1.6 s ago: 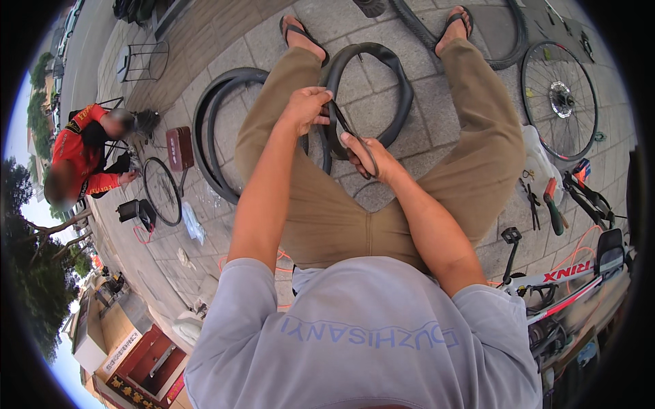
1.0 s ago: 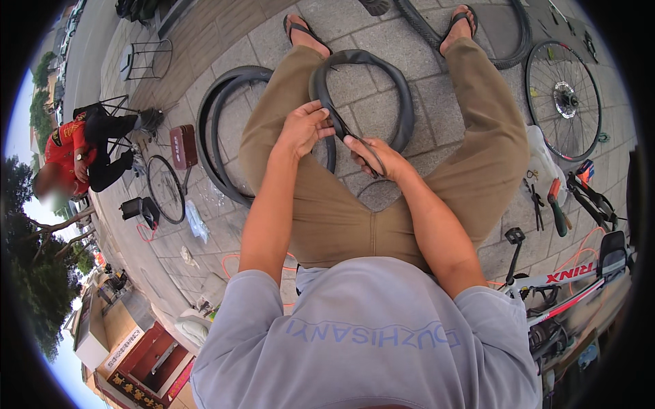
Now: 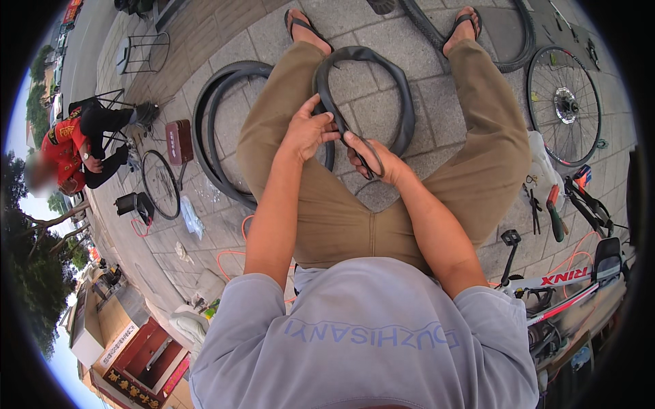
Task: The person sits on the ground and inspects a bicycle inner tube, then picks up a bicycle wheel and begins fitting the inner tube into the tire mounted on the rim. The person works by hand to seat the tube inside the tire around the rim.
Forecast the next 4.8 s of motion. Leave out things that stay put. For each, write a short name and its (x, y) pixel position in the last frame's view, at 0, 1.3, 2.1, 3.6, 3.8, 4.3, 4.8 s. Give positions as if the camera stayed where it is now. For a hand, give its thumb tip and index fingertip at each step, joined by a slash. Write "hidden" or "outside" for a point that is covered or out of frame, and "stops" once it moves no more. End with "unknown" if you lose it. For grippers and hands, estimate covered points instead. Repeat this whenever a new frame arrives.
left hand: (329, 116)/(321, 98) (337, 122)/(324, 100) (327, 97)/(329, 90) (325, 114)/(320, 96) (326, 115)/(320, 97) (331, 121)/(324, 100) (333, 121)/(325, 100)

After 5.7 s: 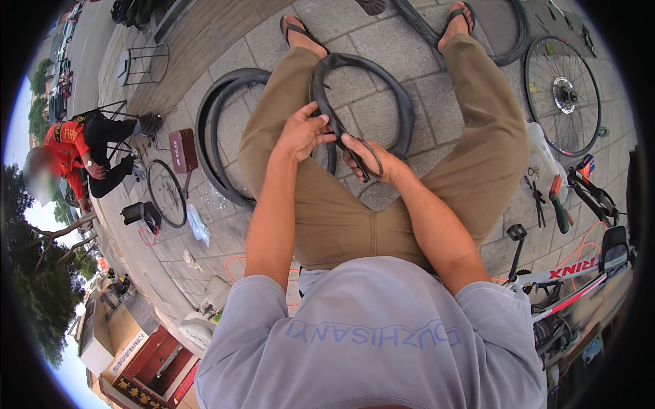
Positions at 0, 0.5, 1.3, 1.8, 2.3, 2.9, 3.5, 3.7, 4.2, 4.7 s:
left hand: (326, 117)/(324, 105) (326, 118)/(322, 104) (329, 120)/(327, 105) (331, 123)/(328, 106) (332, 121)/(329, 107) (323, 98)/(327, 90) (325, 114)/(324, 103) (326, 116)/(325, 104) (327, 116)/(326, 104) (331, 120)/(328, 107)

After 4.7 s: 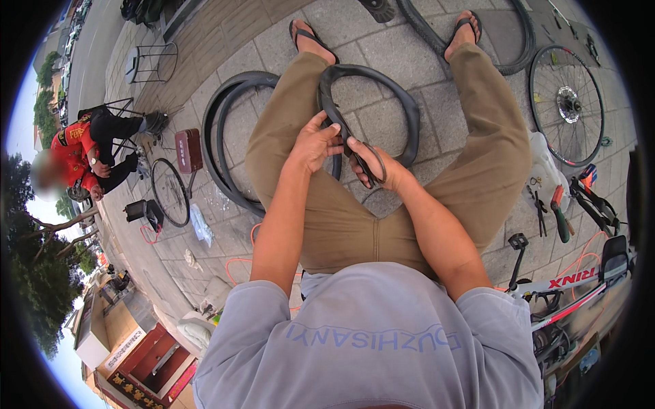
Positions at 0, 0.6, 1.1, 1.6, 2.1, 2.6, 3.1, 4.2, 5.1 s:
dark metal scissors: (364, 160) (365, 159) (363, 159) (366, 161) (363, 161) (363, 161) (365, 157) (362, 156) (376, 132)
left hand: (338, 126)/(335, 113) (339, 127)/(332, 111) (331, 115)/(333, 111) (336, 120)/(336, 112) (337, 122)/(335, 112) (338, 123)/(335, 113) (342, 128)/(341, 116) (345, 132)/(341, 118) (317, 123)/(320, 98)
right hand: (350, 138)/(355, 165) (351, 138)/(356, 164) (349, 143)/(359, 166) (352, 138)/(356, 166) (350, 139)/(354, 167) (350, 142)/(355, 166) (353, 135)/(356, 162) (353, 134)/(356, 160) (366, 123)/(369, 143)

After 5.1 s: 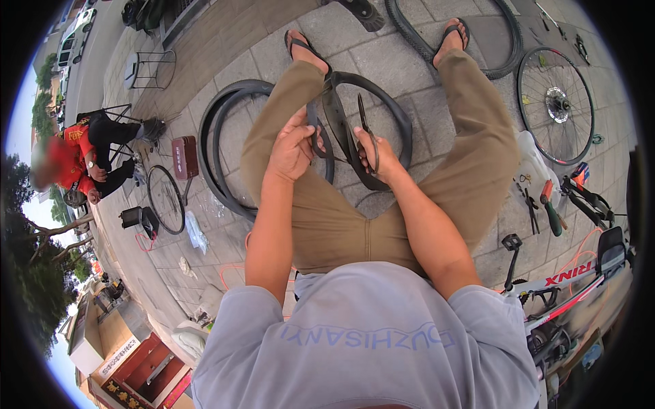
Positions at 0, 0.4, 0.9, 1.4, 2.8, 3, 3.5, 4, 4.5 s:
black rubber inner tube: (366, 130) (363, 165) (352, 148) (371, 156) stops
dark metal scissors: (367, 136) (390, 109) (375, 127) hidden (374, 133) stops
long narrow rubber strip: (315, 133) (296, 128) (193, 222) (288, 133) (366, 204) (347, 175) (351, 156) (371, 128) (378, 112)
white plastic parts container: (532, 165) (532, 165) (532, 165) (532, 165) (532, 165) (532, 165) (511, 162) (513, 212) (523, 216)
left hand: (309, 127)/(313, 103) (290, 131)/(290, 76) unknown
right hand: (357, 127)/(360, 147) (372, 114)/(374, 127) (365, 145)/(381, 148) (363, 140)/(361, 118) (511, 176)/(517, 151) (539, 153)/(548, 147) (532, 174)/(535, 162) (527, 229)/(532, 216) (528, 138)/(529, 133)

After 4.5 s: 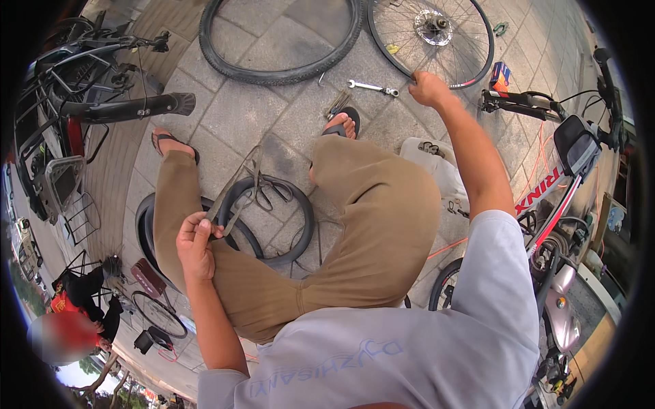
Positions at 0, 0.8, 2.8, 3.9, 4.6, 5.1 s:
long narrow rubber strip: (231, 192) (236, 188) (288, 174) (156, 191) (201, 198) (172, 180)
black bicycle wheel with disc rotor: (432, 29) (431, 10) (149, 274) (112, 312) (127, 323) (148, 327)
left hand: (204, 221)/(205, 213) (211, 221)/(209, 215) (297, 198)/(298, 201) (179, 211)/(165, 198) (201, 197)/(197, 187) (166, 194)/(165, 187)
right hand: (414, 88)/(415, 80) (425, 42)/(431, 35) outside outside outside outside

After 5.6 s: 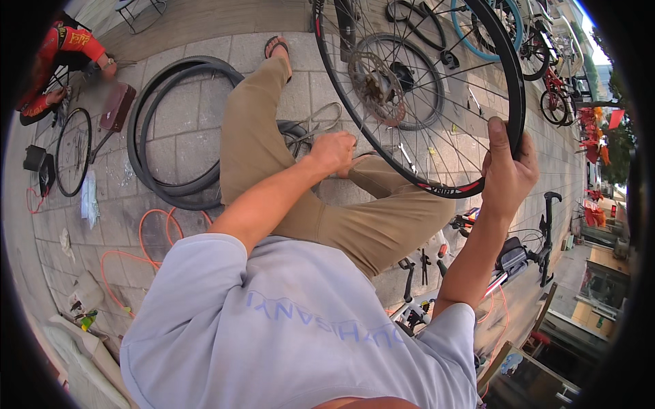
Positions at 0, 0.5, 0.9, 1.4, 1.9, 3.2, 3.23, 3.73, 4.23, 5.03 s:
long narrow rubber strip: (327, 119) (341, 117) (332, 103) (322, 112) (320, 115) (317, 118) (320, 121) (402, 81) (283, 19) (188, 128)
black bicycle wheel with disc rotor: (404, 80) (392, 91) (387, 83) (368, 84) (364, 88) (412, 70) (417, 71) (423, 94) (414, 99) (371, 122)
left hand: (352, 146)/(349, 143) (355, 127)/(348, 115) (346, 116)/(347, 103) (345, 118)/(338, 111) (348, 122)/(343, 122) (321, 135)/(315, 132) (326, 146)/(319, 141) (350, 106)/(360, 95) outside (152, 110)/(147, 114)
right hand: (497, 118)/(498, 127) (457, 93)/(458, 100) (452, 83)/(458, 95) (435, 79)/(440, 86) (420, 77)/(426, 85) (454, 120)/(459, 122) (453, 118)/(458, 120) (428, 121)/(435, 117) (426, 120)/(428, 118) (392, 125)/(391, 124)

